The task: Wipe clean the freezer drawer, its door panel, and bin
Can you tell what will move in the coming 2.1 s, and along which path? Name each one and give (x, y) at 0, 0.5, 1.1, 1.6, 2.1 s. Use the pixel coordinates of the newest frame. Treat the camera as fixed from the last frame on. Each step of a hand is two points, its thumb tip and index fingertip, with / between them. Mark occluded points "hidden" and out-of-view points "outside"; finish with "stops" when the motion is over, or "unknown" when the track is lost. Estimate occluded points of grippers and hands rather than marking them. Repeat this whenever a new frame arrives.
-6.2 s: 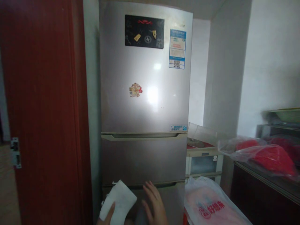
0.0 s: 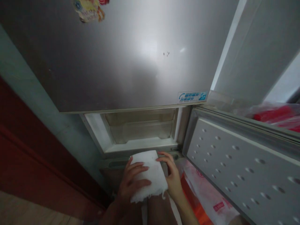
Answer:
white paper towel: (148, 175) (150, 166) (160, 173) (159, 182) hidden
left hand: (146, 180)/(148, 183) (147, 165)/(149, 162) (136, 123)/(138, 119) (138, 114)/(140, 113) (139, 115)/(140, 116)
right hand: (155, 169)/(156, 163) (160, 163)/(160, 161) (165, 174)/(161, 171) (164, 183)/(160, 179) unknown

